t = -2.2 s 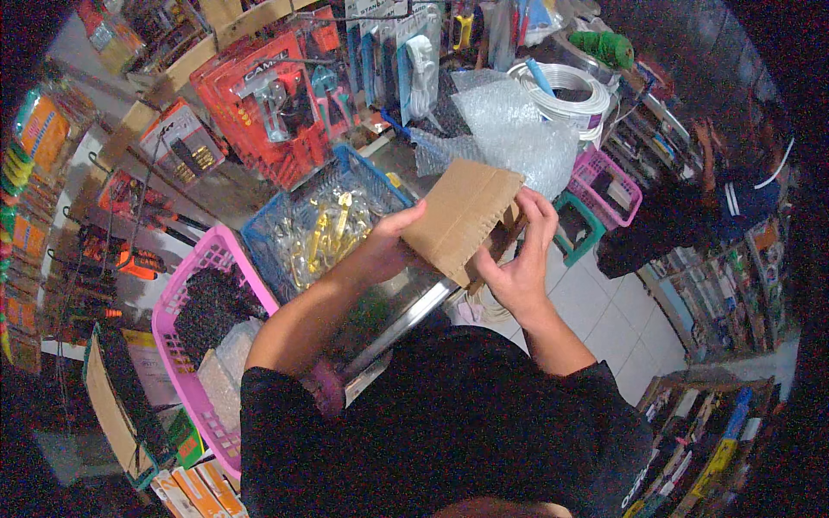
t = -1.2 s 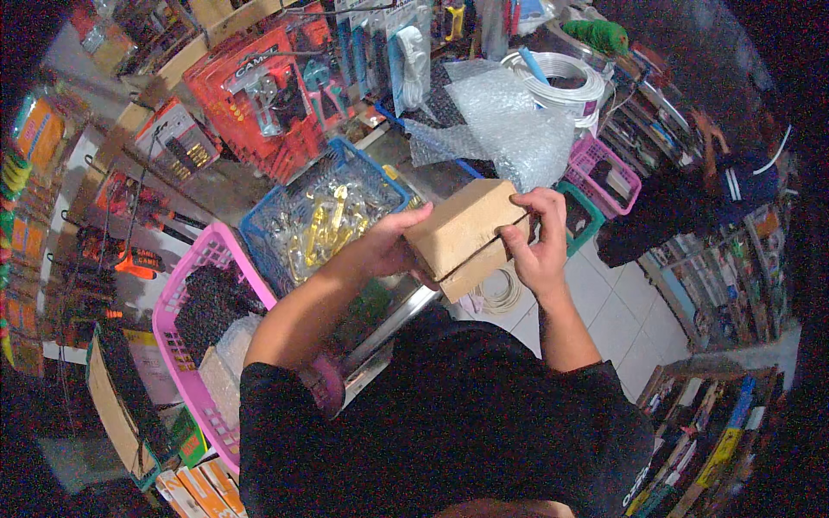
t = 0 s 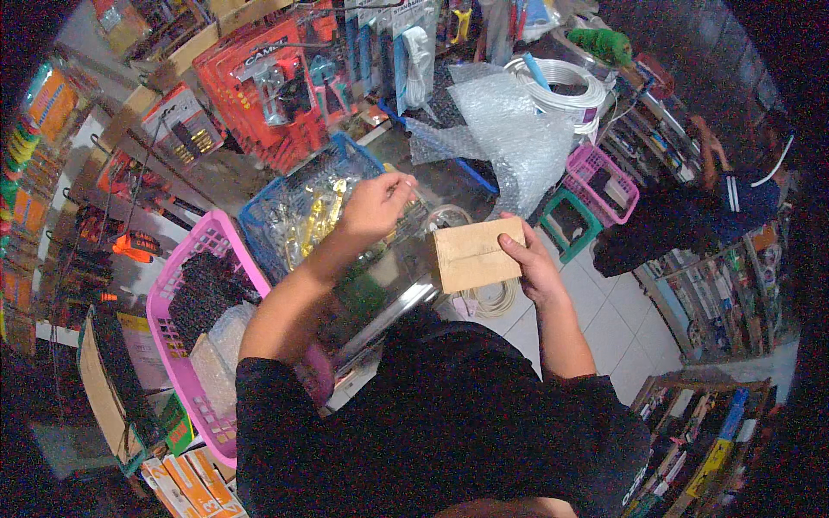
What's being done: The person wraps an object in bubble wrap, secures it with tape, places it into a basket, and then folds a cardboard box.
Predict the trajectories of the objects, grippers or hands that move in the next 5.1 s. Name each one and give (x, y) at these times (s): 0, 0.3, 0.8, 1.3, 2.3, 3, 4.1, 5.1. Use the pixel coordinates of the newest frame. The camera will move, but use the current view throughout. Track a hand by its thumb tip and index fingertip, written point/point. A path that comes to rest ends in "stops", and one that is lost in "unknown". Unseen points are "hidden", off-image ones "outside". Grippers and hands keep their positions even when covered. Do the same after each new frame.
small brown cardboard box: (478, 255) (478, 246) (445, 262) (421, 294) (396, 299) (397, 272) (400, 263) (380, 256)
left hand: (414, 181)/(412, 185) (413, 279)/(402, 246) (425, 362)/(421, 332) (399, 330)/(363, 301) (398, 319)/(360, 289) (389, 295)/(366, 275) (388, 283)/(361, 262) (372, 297)/(344, 287)
right hand: (504, 233)/(500, 216) (515, 228)/(499, 228) (479, 239)/(465, 237) (443, 274)/(451, 258) (445, 291)/(450, 265) (435, 255)/(435, 224) (432, 253)/(431, 222) (450, 253)/(457, 239)

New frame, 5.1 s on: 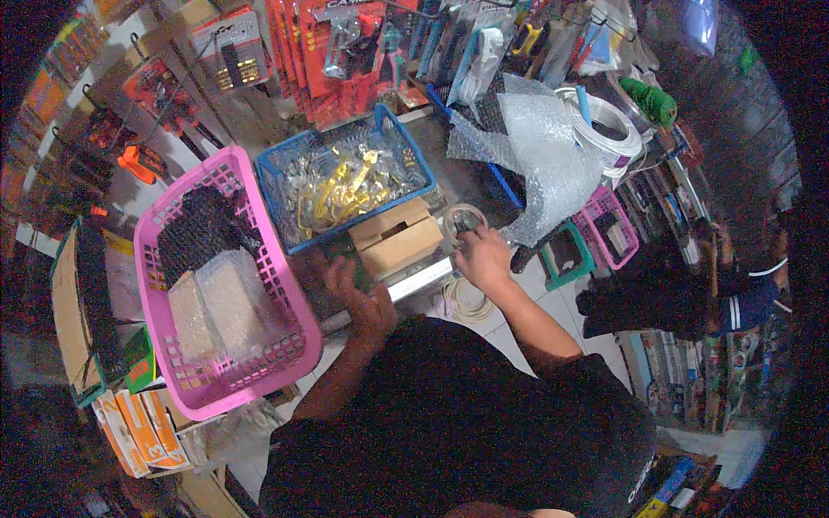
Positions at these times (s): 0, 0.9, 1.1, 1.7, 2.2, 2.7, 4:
roll of clear tape: (464, 224) (470, 269) (468, 287) (443, 314) (423, 341) (435, 326) (504, 312)
left hand: (376, 276)/(349, 258) (454, 273)/(443, 250) (460, 268)/(452, 258) (441, 297)/(438, 293) (431, 322)/(427, 317) (437, 289)/(433, 284) (530, 264)/(522, 259)
right hand: (457, 252)/(467, 239) (480, 278)/(479, 275) (473, 298)/(474, 295) (447, 337)/(451, 332) (424, 347)/(428, 352) (433, 344)/(441, 344) (505, 323)/(502, 319)

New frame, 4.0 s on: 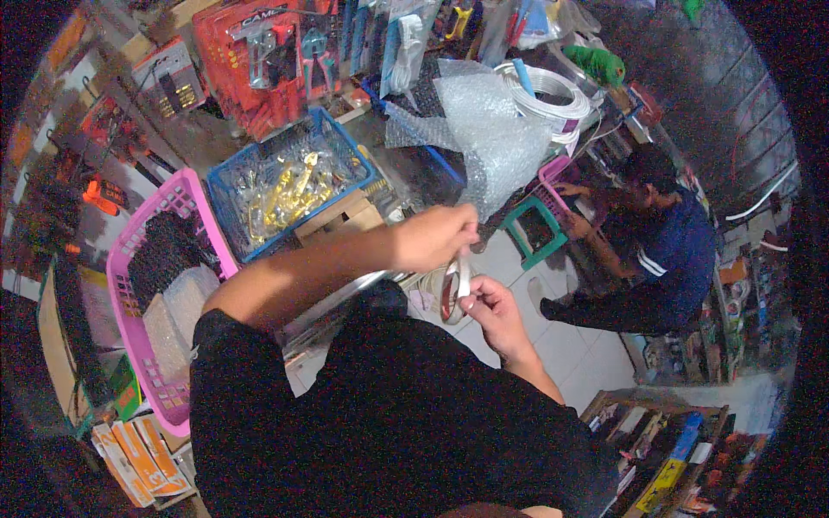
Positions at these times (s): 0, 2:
roll of clear tape: (455, 289) (404, 313)
left hand: (474, 236)/(467, 234) (412, 254)/(407, 259)
right hand: (459, 301)/(457, 297) (436, 255)/(427, 243)

